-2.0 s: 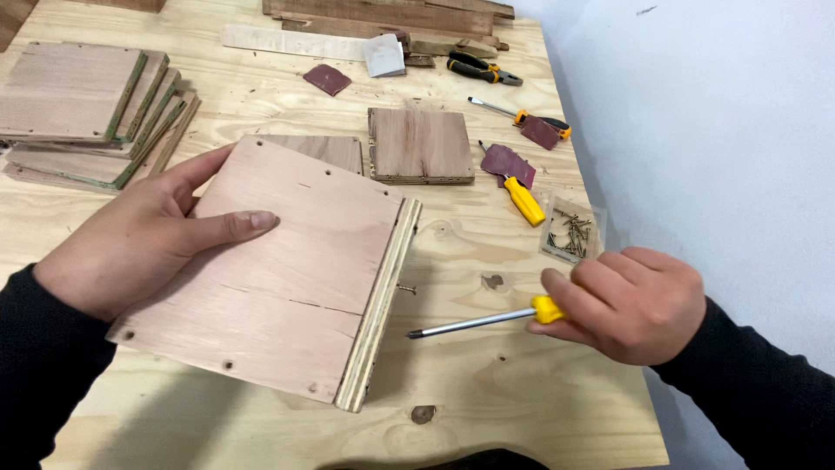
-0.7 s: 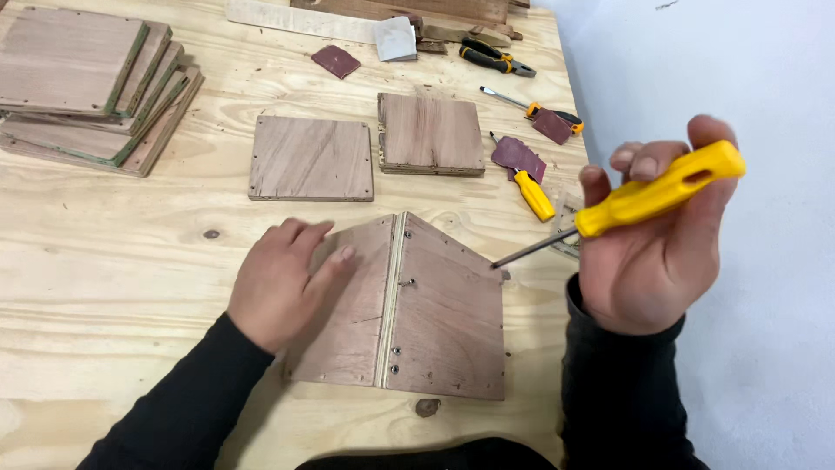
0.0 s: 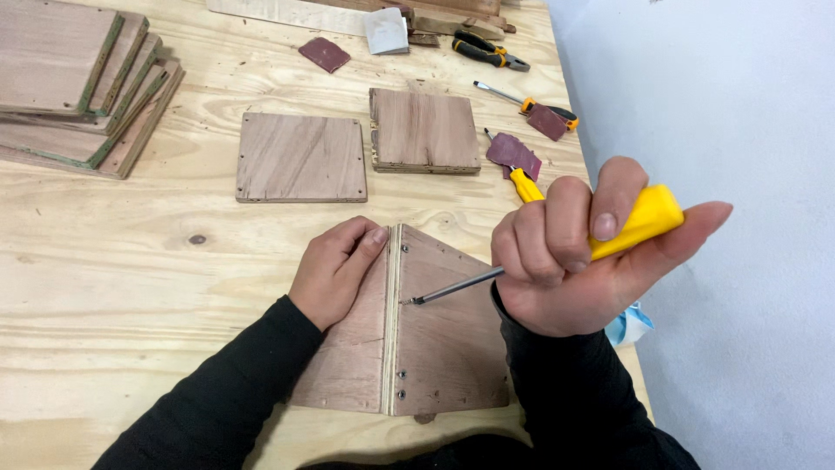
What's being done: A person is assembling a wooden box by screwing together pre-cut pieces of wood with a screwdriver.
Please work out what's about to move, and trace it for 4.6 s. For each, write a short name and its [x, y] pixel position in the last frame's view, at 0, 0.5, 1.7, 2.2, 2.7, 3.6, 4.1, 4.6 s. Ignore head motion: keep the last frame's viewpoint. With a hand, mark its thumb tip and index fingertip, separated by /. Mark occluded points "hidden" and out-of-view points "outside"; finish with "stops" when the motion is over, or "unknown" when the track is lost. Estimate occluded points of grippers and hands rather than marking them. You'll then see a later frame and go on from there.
joined plywood panels: [395, 324] [396, 323] [400, 327] [398, 344] [390, 347] [394, 347] [392, 355] [390, 361]
long yellow Phillips screwdriver: [574, 248] [581, 251] [529, 286] [539, 316] [549, 301] [444, 238] [436, 241] [437, 247]
small metal screw: [404, 248] [406, 248] [414, 250] [419, 267] [416, 269] [418, 269] [417, 278] [419, 285]
left hand: [382, 230]/[383, 250] [384, 232]/[386, 250] [425, 201]/[380, 238] [429, 211]/[389, 258] [421, 217]/[375, 249] [410, 212]/[405, 257] [415, 210]/[417, 264] [428, 220]/[417, 276]
right hand: [715, 211]/[600, 238] [718, 214]/[610, 237] [593, 258]/[547, 253] [557, 334]/[573, 297] [578, 302]/[583, 271] [431, 247]/[441, 248] [426, 253]/[433, 251] [430, 258]/[438, 255]

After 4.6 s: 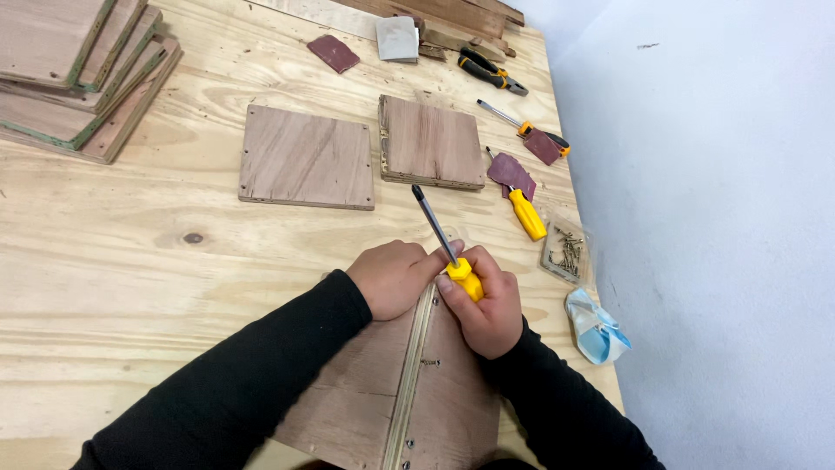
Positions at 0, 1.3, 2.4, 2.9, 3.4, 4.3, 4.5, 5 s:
long yellow Phillips screwdriver: [455, 265] [554, 307] [556, 314] [557, 312] [568, 298] [445, 298] [448, 298] [439, 300]
left hand: [454, 239]/[431, 292] [452, 277]/[413, 284] [453, 276]/[411, 283] [453, 278]/[410, 279] [450, 275]/[409, 285] [436, 270]/[418, 301] [440, 276]/[423, 307] [442, 268]/[426, 306]
right hand: [449, 276]/[454, 272] [565, 316]/[589, 293] [584, 317]/[594, 293] [594, 330]/[595, 299] [583, 321]/[588, 286] [443, 319]/[444, 295] stops

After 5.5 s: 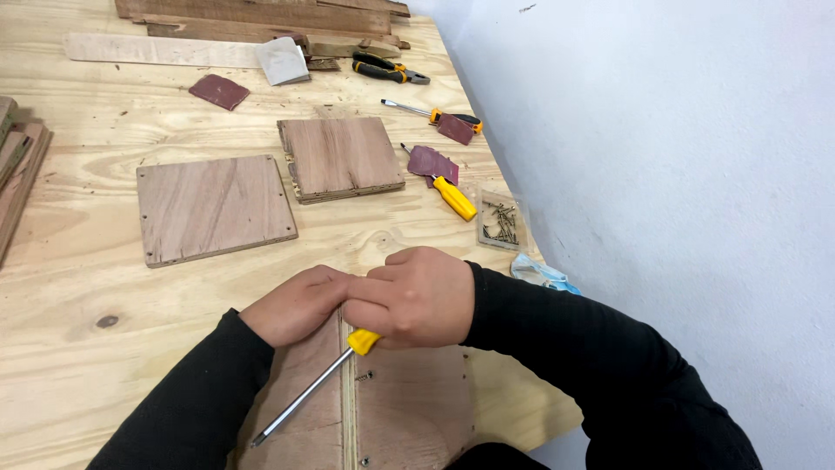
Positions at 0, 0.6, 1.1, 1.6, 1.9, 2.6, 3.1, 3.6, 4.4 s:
long yellow Phillips screwdriver: [355, 347] [350, 339] [381, 233] [377, 264] [379, 268] [373, 274] [473, 276] [416, 235] [410, 233]
small metal screw: hidden hidden [380, 255] [374, 263] [367, 260] [350, 253] [337, 248] [337, 248] hidden
left hand: [357, 277]/[361, 315] [375, 269]/[376, 311] [370, 274]/[371, 308] [353, 255]/[352, 298] [357, 248]/[354, 314] [372, 293]/[368, 287] [365, 292]/[380, 272] [357, 305]/[376, 281] [356, 301]/[370, 287]
right hand: [363, 326]/[357, 310] [354, 342]/[356, 324] [384, 264]/[386, 253] [374, 276]/[383, 288] [372, 290]/[385, 293] [372, 304]/[383, 297] [503, 288]/[495, 266] [412, 262]/[409, 239] [377, 267]/[378, 266]

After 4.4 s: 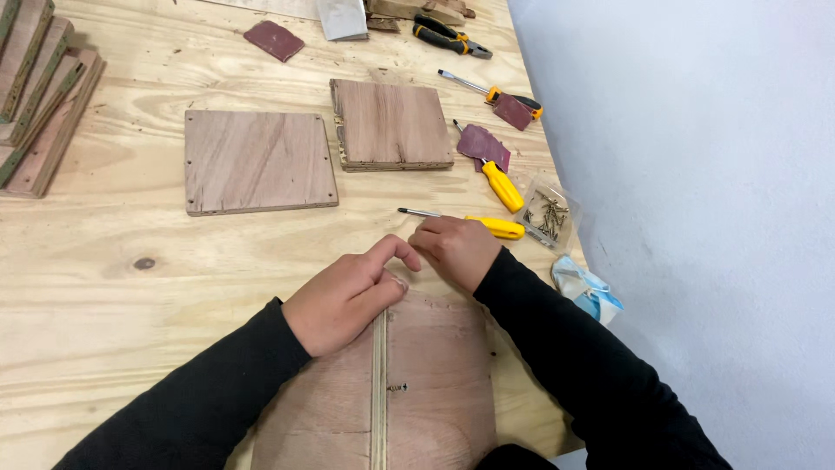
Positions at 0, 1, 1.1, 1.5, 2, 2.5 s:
right hand: [415, 250]/[416, 248] [407, 314]/[411, 309] [404, 318]/[406, 316] [417, 330]/[401, 326] [427, 328]/[403, 309] [483, 239]/[479, 217]

